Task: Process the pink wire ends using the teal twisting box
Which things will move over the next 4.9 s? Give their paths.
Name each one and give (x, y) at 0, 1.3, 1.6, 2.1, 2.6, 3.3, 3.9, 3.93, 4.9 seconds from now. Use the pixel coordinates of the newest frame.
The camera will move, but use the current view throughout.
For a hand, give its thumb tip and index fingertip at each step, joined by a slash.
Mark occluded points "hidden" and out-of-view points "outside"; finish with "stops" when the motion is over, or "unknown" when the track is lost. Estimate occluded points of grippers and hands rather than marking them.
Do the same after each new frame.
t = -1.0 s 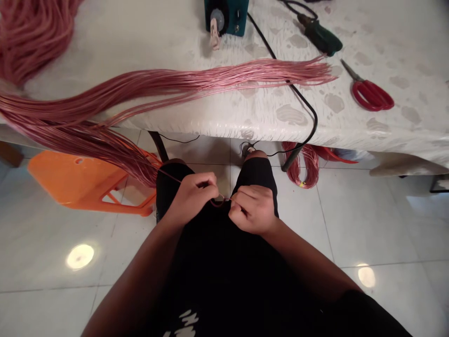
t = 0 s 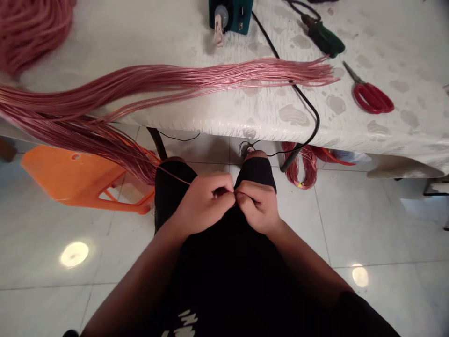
single pink wire strand: (181, 181) (172, 196) (168, 192) (180, 187) (187, 188) (176, 181) (182, 183) stops
left hand: (227, 193)/(224, 202) (227, 196)/(229, 210) (220, 197)/(223, 211) (234, 193)/(238, 207) (240, 195)/(235, 214) (229, 183)/(238, 182) (234, 190)/(237, 191) (234, 190)/(238, 191) (237, 197)/(241, 201)
right hand: (242, 192)/(240, 207) (234, 192)/(220, 186) (258, 174)/(236, 183) (265, 176)/(245, 172) (246, 188)/(231, 175) (248, 195)/(236, 178) (249, 186)/(252, 197) (250, 186)/(252, 198) (246, 188)/(242, 190)

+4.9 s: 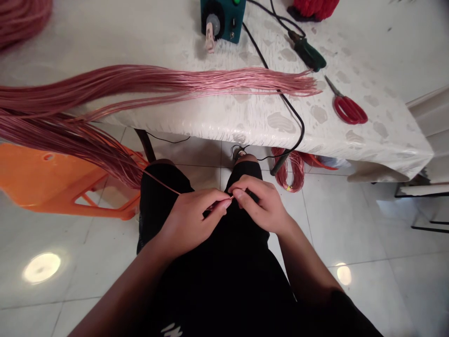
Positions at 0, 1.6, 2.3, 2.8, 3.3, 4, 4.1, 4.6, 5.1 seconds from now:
single pink wire strand: (170, 189) (169, 192) (162, 211) (151, 190) (108, 183) (178, 173) (178, 170) (154, 176) (149, 182)
left hand: (226, 201)/(230, 206) (221, 226)/(208, 239) unknown
right hand: (235, 193)/(232, 195) (222, 224)/(230, 235) (239, 240)/(239, 240) (228, 194)/(226, 212) (302, 119)/(296, 115) (288, 124)/(286, 121) (288, 125)/(285, 121) (293, 128)/(287, 123) (276, 155)/(266, 151)

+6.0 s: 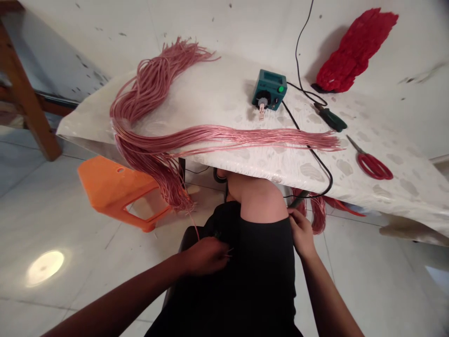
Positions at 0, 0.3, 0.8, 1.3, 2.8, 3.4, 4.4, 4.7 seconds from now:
single pink wire strand: (197, 233) (221, 199) (214, 196) (217, 199) (228, 209) (233, 212) (235, 212) (232, 215)
left hand: (224, 258)/(221, 262) (218, 202)/(216, 218) (259, 203)/(269, 200) (258, 212)/(259, 214) (258, 222)/(263, 225) (266, 232)/(270, 243) (268, 227)/(269, 237) (268, 234)/(266, 244)
right hand: (286, 211)/(281, 212) (281, 205)/(276, 205) (281, 210)/(275, 200) (265, 211)/(266, 212) (268, 216)/(267, 226) (274, 223)/(273, 232) (285, 223)/(274, 218) (274, 234)/(277, 245)

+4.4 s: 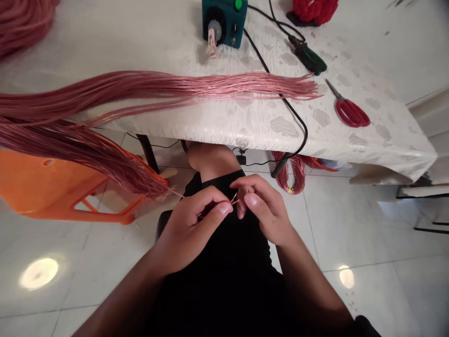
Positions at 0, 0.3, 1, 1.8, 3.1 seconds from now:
single pink wire strand: (178, 194) (177, 198) (185, 202) (180, 204) (176, 203)
left hand: (227, 203)/(230, 215) (229, 212)/(227, 224) (231, 227)/(234, 243) (229, 237)/(231, 252) (229, 225)/(229, 235)
right hand: (245, 195)/(234, 191) (235, 211)/(240, 222) (241, 217)/(248, 240) (233, 227)/(242, 250) (233, 219)/(242, 240)

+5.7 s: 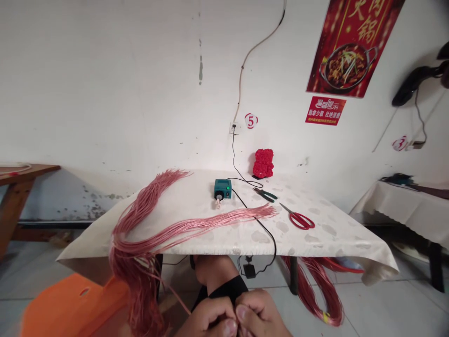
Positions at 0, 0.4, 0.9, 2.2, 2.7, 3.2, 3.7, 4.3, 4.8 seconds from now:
single pink wire strand: (182, 303) (206, 265) (205, 203) (202, 208) (202, 208) (203, 213) (208, 241) (189, 284) (200, 289)
left hand: (237, 316)/(232, 332) (220, 241)/(215, 256) (217, 184)/(215, 188) (214, 192)/(211, 196) (214, 192)/(211, 196) (215, 190)/(212, 194) (217, 204)/(215, 208) (224, 280)/(228, 290) (227, 299)/(230, 310)
right hand: (236, 305)/(248, 332) (233, 240)/(236, 258) (227, 185)/(226, 184) (229, 188)/(228, 186) (229, 188)/(228, 186) (228, 189)/(227, 186) (232, 199)/(230, 201) (235, 272)/(227, 274) (231, 293)/(226, 291)

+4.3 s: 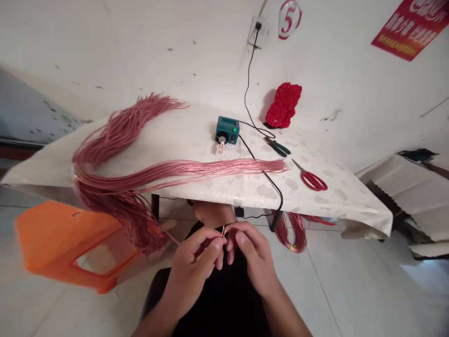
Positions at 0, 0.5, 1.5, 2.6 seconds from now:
single pink wire strand: (174, 240) (189, 244) (194, 249) (198, 251)
left hand: (221, 238)/(225, 247) (223, 256)/(226, 269) (224, 262)/(226, 274) (230, 276)/(230, 290)
right hand: (237, 233)/(226, 233) (228, 253)/(223, 250) (232, 259)/(230, 261) (240, 272)/(238, 279)

